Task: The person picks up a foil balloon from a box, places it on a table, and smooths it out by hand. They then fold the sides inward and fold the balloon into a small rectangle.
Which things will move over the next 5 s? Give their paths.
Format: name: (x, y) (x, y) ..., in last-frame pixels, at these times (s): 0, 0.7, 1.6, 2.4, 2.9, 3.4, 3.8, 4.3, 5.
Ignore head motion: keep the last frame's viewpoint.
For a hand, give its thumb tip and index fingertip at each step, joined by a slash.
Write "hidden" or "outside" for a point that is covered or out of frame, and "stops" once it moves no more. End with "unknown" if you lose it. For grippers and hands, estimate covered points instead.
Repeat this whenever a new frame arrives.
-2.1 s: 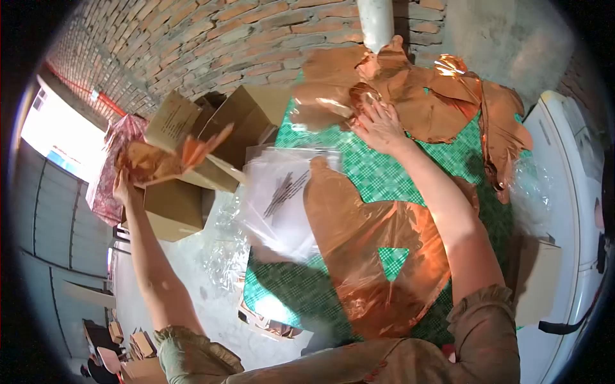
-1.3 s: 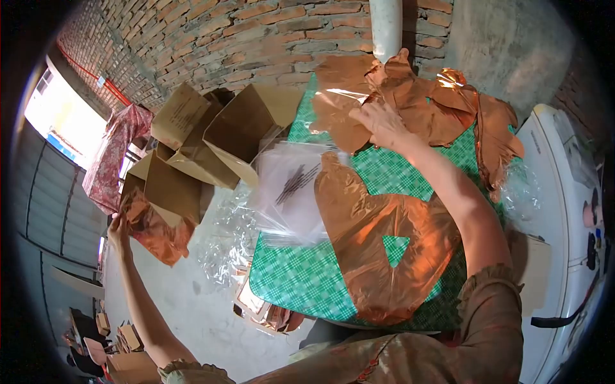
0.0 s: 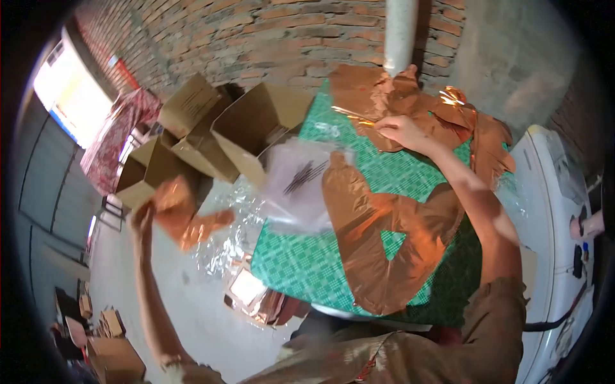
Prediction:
broad copper foil balloon: (183, 216) (448, 171) (415, 253) (398, 242) (399, 251) (397, 255) (394, 254) (393, 256) (399, 254)
left hand: (150, 206)/(150, 200) (388, 31)/(388, 12) (366, 307)/(376, 303) (366, 303)/(373, 299) (365, 303)/(374, 297) (359, 306)/(375, 284) (346, 297)/(356, 286) (347, 297)/(356, 288) (351, 297)/(356, 287)
right hand: (379, 132)/(375, 127) (436, 172)/(404, 183) (458, 184)/(445, 178) (444, 188)/(437, 186) (428, 279)/(429, 265) (416, 300)/(419, 280) (391, 320)/(392, 298) (381, 317)/(381, 300) (380, 318)/(379, 303)

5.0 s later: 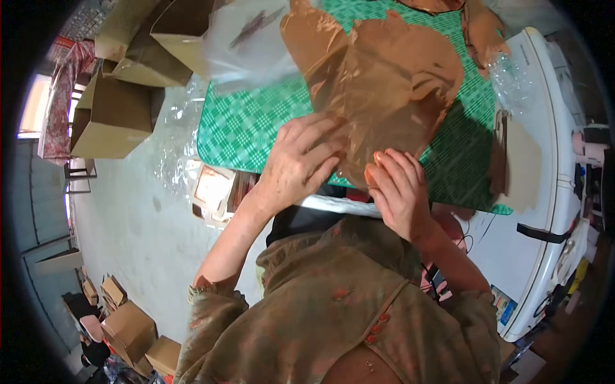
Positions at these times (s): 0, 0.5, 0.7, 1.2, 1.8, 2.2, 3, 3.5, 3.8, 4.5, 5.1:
stack of copper foil balloons: (482, 36) (482, 36) (482, 36) (482, 36) (482, 36) (482, 36) (482, 36) (484, 30) (482, 33) (478, 32) (503, 38)
left hand: (333, 159)/(338, 144) (392, 128)/(393, 92) (389, 119)/(391, 82) (371, 98)/(365, 64) (371, 98)/(366, 65) (371, 98)/(367, 66) (368, 100)/(364, 59) (369, 99)/(366, 57) (370, 98)/(366, 57) (418, 42)/(403, 33) (483, 24)/(486, 36)
right hand: (375, 192)/(373, 168) (373, 192)/(374, 168) (373, 192)/(374, 167) (373, 191)/(374, 167) (382, 181)/(383, 147) (379, 92)/(378, 61) (472, 48)/(474, 50) (476, 44)/(476, 47) (475, 29)/(480, 34) (506, 18)/(510, 17) (484, 47)/(485, 49)

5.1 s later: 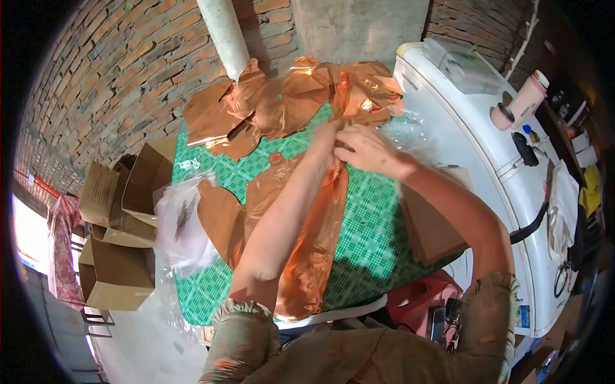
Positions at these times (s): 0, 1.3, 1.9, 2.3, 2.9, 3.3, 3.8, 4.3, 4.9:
long tapered copper foil balloon: (363, 96) (282, 96) (143, 207) (139, 223) (143, 224) (145, 223) (135, 219) (154, 197) (190, 235)
stack of copper foil balloons: (370, 96) (370, 108) (359, 92) (365, 94) (364, 92) (355, 92) (344, 88) stops
left hand: (335, 111)/(348, 117) (192, 109)/(209, 112) (91, 217)/(98, 202) (100, 238)/(94, 226) (95, 239)/(103, 225) (98, 232)/(105, 217) (106, 204)/(115, 192) (114, 205)/(113, 197) (94, 272)/(95, 257)
right hand: (336, 144)/(342, 142) (366, 92)/(365, 91) (331, 113)/(337, 102) (338, 102)/(339, 99) (349, 94)/(350, 91) (334, 100)/(331, 96) (318, 103)/(322, 92) (135, 232)/(108, 169) (266, 204)/(274, 197)

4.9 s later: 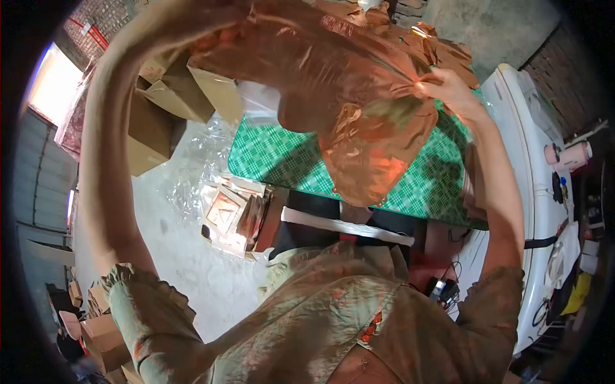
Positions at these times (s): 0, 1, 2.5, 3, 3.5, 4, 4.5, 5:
long tapered copper foil balloon: (327, 72) (377, 141) (369, 142) (369, 141) (374, 136) (373, 134) (372, 134) (371, 140)
left hand: (242, 20)/(244, 17) (342, 199)/(345, 217) (334, 203)/(331, 189) (335, 199)/(332, 188) (336, 197)/(333, 189) (334, 200)/(327, 198) (336, 199)/(329, 195) (336, 196)/(335, 188)
right hand: (415, 82)/(415, 84) (382, 77)/(382, 74) (378, 76)/(381, 76) (375, 76)/(379, 77) (374, 77)/(375, 78) (368, 76)/(369, 75) (369, 77)/(369, 71) (372, 133)/(364, 118)

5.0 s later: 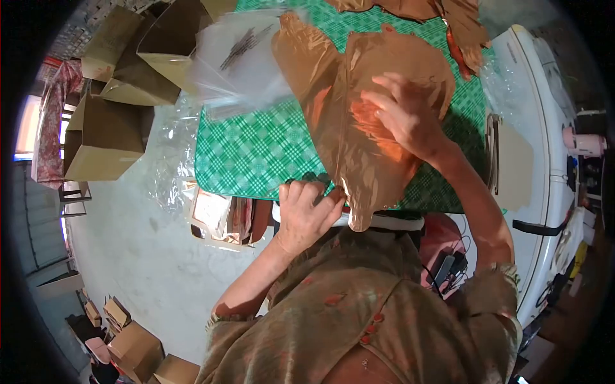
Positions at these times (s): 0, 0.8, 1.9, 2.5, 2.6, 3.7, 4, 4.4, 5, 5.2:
left hand: (340, 202)/(338, 195) (340, 205)/(339, 194) (340, 201)/(338, 190) (339, 196)/(339, 182) (340, 172)/(342, 152) (338, 160)/(345, 139) (338, 160)/(346, 139) (337, 160)/(344, 137) (369, 180)/(369, 136) (367, 180)/(369, 136)
right hand: (380, 112)/(369, 94) (367, 74)/(351, 58) (355, 143)/(350, 104) (355, 143)/(349, 104) (356, 142)/(349, 104) (359, 100)/(359, 71) stops

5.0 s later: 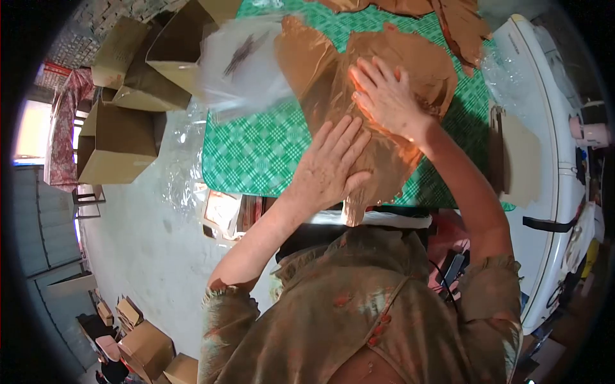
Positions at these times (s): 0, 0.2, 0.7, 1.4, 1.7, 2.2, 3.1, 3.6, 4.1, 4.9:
copper foil balloon with two prongs and a triangular hole: (307, 67) (307, 67) (307, 67) (307, 67) (307, 67) (308, 65) (339, 59) (374, 67) (378, 70) (379, 71)
left hand: (368, 176)/(366, 132) (367, 176)/(367, 132) (367, 174)/(367, 134) (367, 176)/(368, 130) (364, 169)/(360, 117) (310, 117)/(295, 104) (355, 97)/(350, 82) (359, 81)/(356, 65) (355, 95)/(361, 69) (368, 83)/(360, 60)
right hand: (358, 95)/(356, 68) (357, 95)/(357, 67) (374, 75)/(375, 48) (367, 117)/(358, 86) (366, 117)/(358, 87) (364, 116)/(357, 86) (366, 117)/(362, 89) (371, 122)/(370, 106) (367, 113)/(361, 86) (370, 116)/(365, 89)

